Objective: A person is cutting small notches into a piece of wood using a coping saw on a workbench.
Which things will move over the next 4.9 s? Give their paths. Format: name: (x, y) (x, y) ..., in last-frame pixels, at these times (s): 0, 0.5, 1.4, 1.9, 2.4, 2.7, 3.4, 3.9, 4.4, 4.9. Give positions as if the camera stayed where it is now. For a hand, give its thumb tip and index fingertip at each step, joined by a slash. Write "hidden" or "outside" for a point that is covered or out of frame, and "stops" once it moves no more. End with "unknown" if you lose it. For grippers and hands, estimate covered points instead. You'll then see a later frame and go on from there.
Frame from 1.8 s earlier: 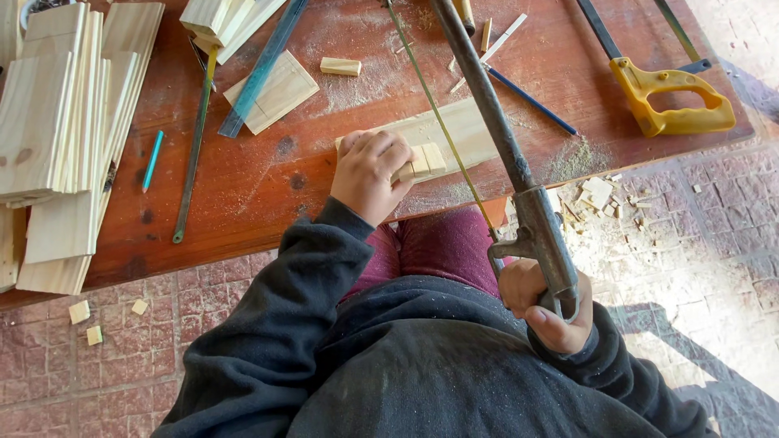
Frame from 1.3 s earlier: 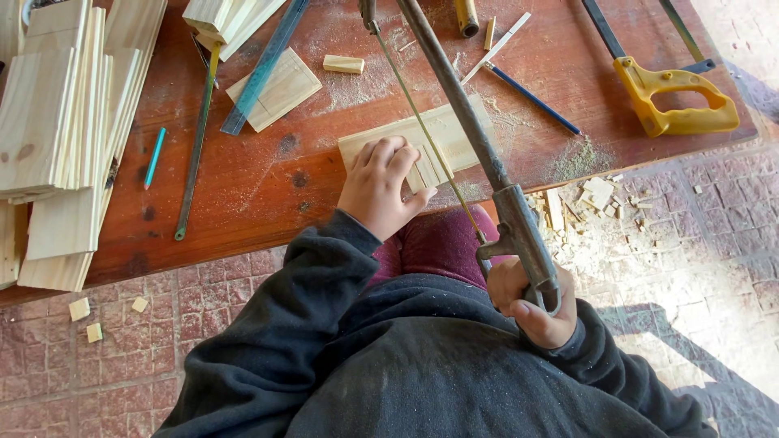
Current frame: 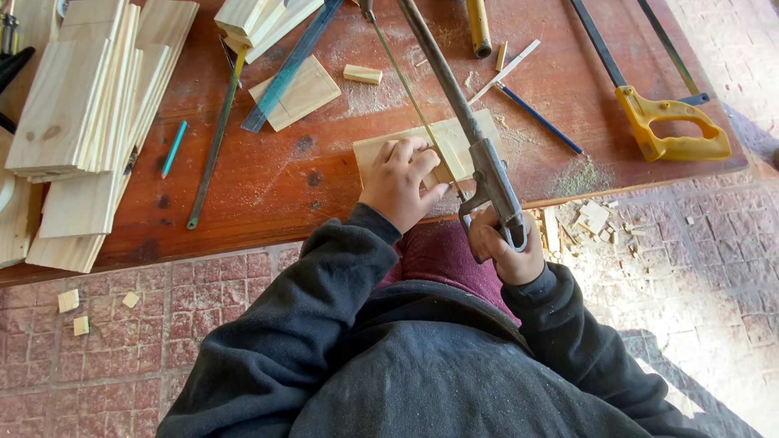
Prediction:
grey metal hacksaw: (460, 107) (493, 158) (462, 117) (496, 153) (498, 175) (481, 147) (484, 148) (502, 181) (491, 164) (471, 137)
right hand: (478, 231)/(482, 251) (523, 307)/(521, 323) (475, 231)/(479, 250) (510, 257)/(512, 271) (516, 291)/(519, 306) (485, 233)/(488, 254) (486, 230)/(486, 255) (517, 300)/(516, 315) (502, 273)/(504, 286) (475, 227)/(480, 242)

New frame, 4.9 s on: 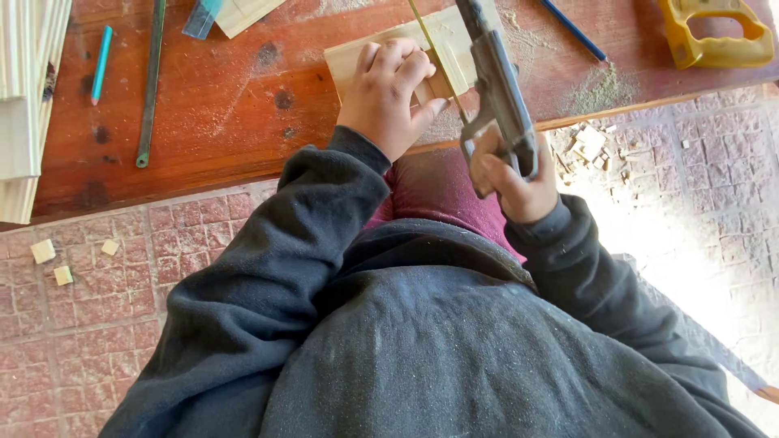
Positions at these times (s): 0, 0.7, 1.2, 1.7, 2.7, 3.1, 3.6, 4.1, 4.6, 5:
grey metal hacksaw: (481, 34) (503, 61) (494, 58) (493, 67) (498, 76) (494, 57) (502, 80) (500, 102) (487, 58) (503, 79)
right hand: (481, 153)/(485, 172) (506, 187)/(507, 206) (490, 155)/(488, 179) (495, 186)/(496, 199) (498, 195)/(502, 214) (484, 152)/(490, 179) (502, 185)/(508, 204) (522, 249)/(526, 259) (492, 177)/(498, 196) (513, 200)/(514, 218)

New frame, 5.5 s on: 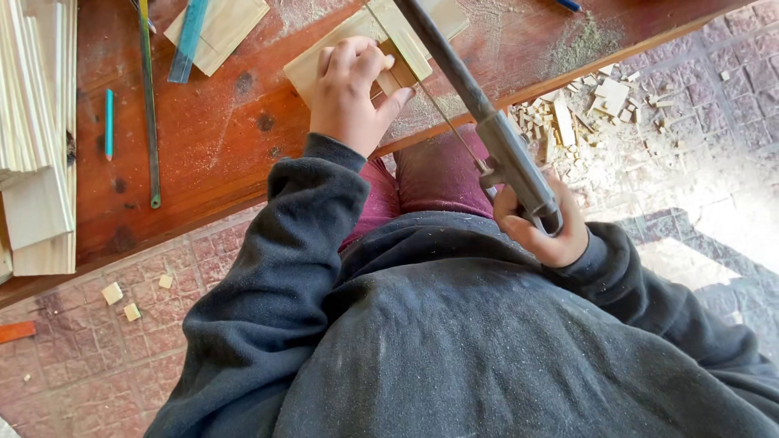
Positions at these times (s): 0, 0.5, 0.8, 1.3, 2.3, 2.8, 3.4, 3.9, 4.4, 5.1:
grey metal hacksaw: (460, 75) (407, 19) (405, 2) (425, 25) outside (446, 35) (423, 18) (429, 17) (447, 48) (442, 37)
small notched wood piece: (400, 66) (388, 66) (383, 50) (402, 79) (408, 80) stops
flat pine backing board: (380, 36) (380, 36) (380, 36) (402, 48) (392, 56) (383, 59) stops
left hand: (408, 91)/(388, 66) (394, 89)/(373, 65) (400, 85)/(354, 26) (417, 116)/(384, 58) (417, 106)/(398, 76) (418, 107)/(395, 79) (423, 113)/(398, 83) stops
right hand: (502, 218)/(514, 232) (455, 159)/(469, 180) (446, 147)/(457, 169) (466, 189)/(474, 208) (453, 126)/(457, 146) (484, 177)/(495, 197) (439, 138)/(452, 154) (454, 148)/(464, 168) (486, 198)/(494, 210) (476, 173)/(475, 189)

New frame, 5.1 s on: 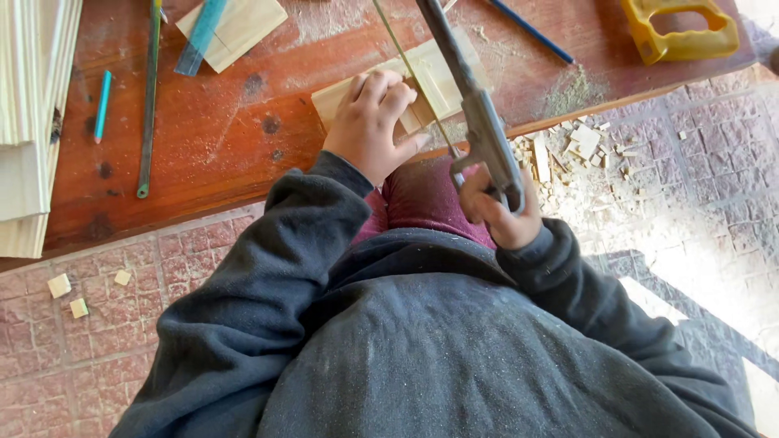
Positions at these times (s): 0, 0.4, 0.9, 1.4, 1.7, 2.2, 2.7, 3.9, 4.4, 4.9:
grey metal hacksaw: (460, 67) (477, 98) (478, 115) (476, 97) (473, 78) (478, 88) (471, 103) (502, 56) (499, 60) (455, 81)
small notched wood piece: (419, 105) (420, 102) (421, 103) (420, 101) (420, 102) (418, 102) (411, 91) (384, 68) (392, 80) (400, 102)
left hand: (427, 135)/(407, 102) (426, 126)/(408, 98) (426, 127)/(410, 97) (427, 124)/(407, 96) (426, 127)/(407, 95) (427, 125)/(405, 94) (419, 113)/(397, 83) (380, 102)/(384, 32) (393, 108)/(376, 50) (401, 136)/(395, 98)
right hand: (478, 194)/(474, 210) (500, 237)/(498, 248) (505, 251)/(504, 259) (496, 225)/(486, 189) (479, 189)/(472, 197) (489, 206)/(478, 209) (487, 231)/(478, 230) (531, 252)/(521, 248) (523, 251)/(519, 251) (497, 259)/(496, 256)

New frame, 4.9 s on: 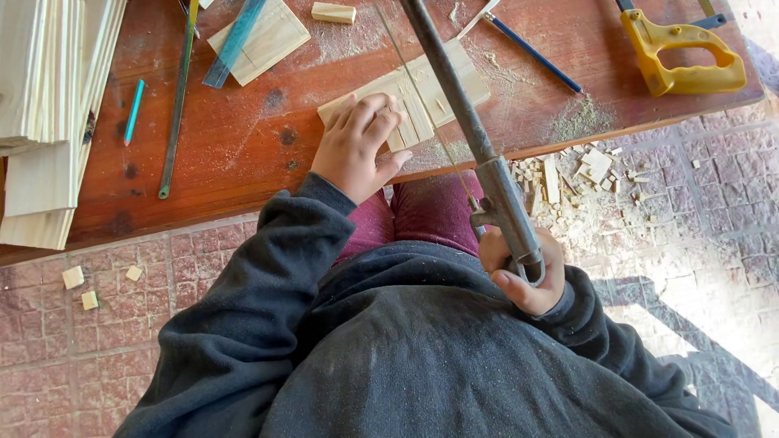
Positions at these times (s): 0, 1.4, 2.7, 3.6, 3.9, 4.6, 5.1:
grey metal hacksaw: (460, 107) (451, 106) (464, 109) (425, 83) (434, 70) (440, 61) (457, 89)
small notched wood piece: (409, 122) (402, 115) (406, 112) (412, 117) (418, 119) (419, 114) (422, 108)
left hand: (408, 154)/(404, 118) (410, 144)/(386, 99) (416, 137)/(388, 96) (420, 146)/(397, 99) (427, 147)/(404, 99) (426, 141)/(403, 95) (426, 136)/(404, 93)
right hand: (493, 279)/(493, 276) (488, 252)/(492, 269) (492, 235)/(493, 249) (441, 197)/(450, 209) (442, 171)/(451, 191) (439, 168)/(444, 187) (472, 205)/(478, 223)

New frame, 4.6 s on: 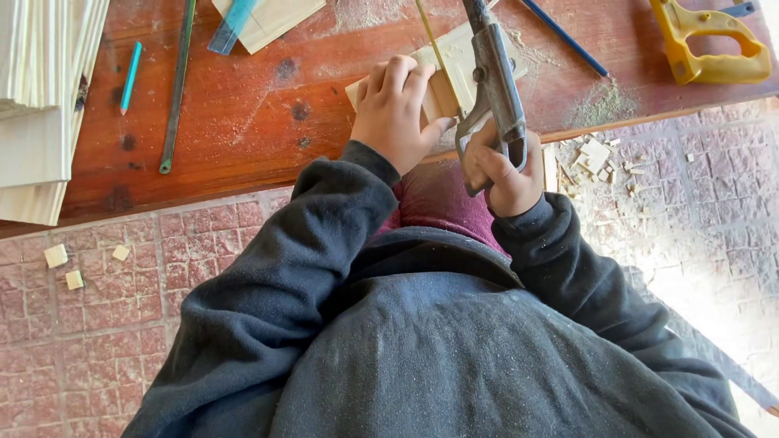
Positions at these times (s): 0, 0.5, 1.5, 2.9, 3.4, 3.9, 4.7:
grey metal hacksaw: (484, 30) (497, 64) (514, 63) (528, 38) (480, 53) (460, 62) (452, 20)
small notched wood piece: (443, 91) (446, 86) (444, 86) (414, 69) (414, 90) (424, 92) (427, 85)
left hand: (449, 121)/(428, 70) (447, 116)/(429, 68) (449, 116)/(425, 64) (403, 81)/(411, 65) (412, 124)/(397, 89) (425, 116)/(412, 86) (425, 117)/(420, 89)
right hand: (475, 148)/(475, 169) (503, 188)/(508, 207) (521, 184)/(526, 209) (529, 212)/(530, 221) (504, 222)/(508, 232) (494, 225)/(501, 233) (470, 156)/(473, 184)

